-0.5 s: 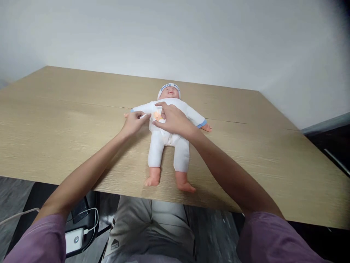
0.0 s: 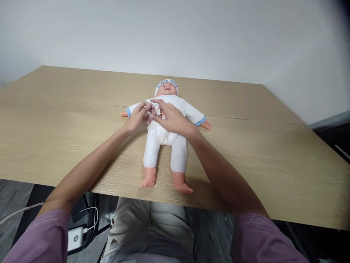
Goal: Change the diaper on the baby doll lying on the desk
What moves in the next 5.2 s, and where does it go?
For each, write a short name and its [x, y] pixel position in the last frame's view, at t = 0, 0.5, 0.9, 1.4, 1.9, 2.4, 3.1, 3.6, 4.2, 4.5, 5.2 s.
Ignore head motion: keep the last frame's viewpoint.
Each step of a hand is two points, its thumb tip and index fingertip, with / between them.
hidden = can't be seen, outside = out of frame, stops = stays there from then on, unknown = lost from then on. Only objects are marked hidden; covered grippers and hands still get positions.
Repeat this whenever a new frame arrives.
left hand: [153, 102]/[152, 111] [157, 113]/[152, 112] [150, 114]/[146, 109] [161, 149]/[156, 146] [162, 142]/[155, 146] [162, 143]/[157, 144] [163, 143]/[154, 133] [163, 134]/[160, 134] [165, 132]/[161, 137] [161, 126]/[158, 136] [161, 132]/[155, 133]
right hand: [153, 116]/[150, 103] [160, 114]/[155, 105] [166, 111]/[161, 99] [173, 155]/[170, 154] [168, 143]/[170, 144] [166, 145]/[170, 141] [174, 138]/[180, 138] [169, 136]/[178, 144] [172, 134]/[174, 140] [173, 133]/[177, 141] [175, 137]/[179, 139]

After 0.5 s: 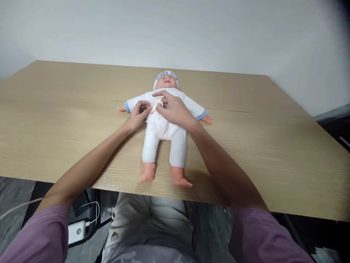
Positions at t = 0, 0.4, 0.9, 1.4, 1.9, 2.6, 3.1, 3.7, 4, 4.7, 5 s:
left hand: [155, 106]/[150, 106] [148, 108]/[144, 103] [159, 144]/[155, 141] [160, 137]/[154, 140] [161, 138]/[155, 138] [161, 137]/[152, 127] [162, 128]/[158, 129] [163, 125]/[160, 131] [159, 119]/[157, 131] [159, 126]/[153, 128] [151, 119]/[145, 117]
right hand: [158, 107]/[153, 99] [165, 104]/[159, 92] [172, 150]/[169, 149] [167, 138]/[169, 139] [165, 140]/[169, 135] [173, 132]/[179, 132] [168, 130]/[177, 138] [171, 127]/[173, 134] [171, 127]/[176, 135] [174, 131]/[178, 132] [186, 123]/[187, 114]

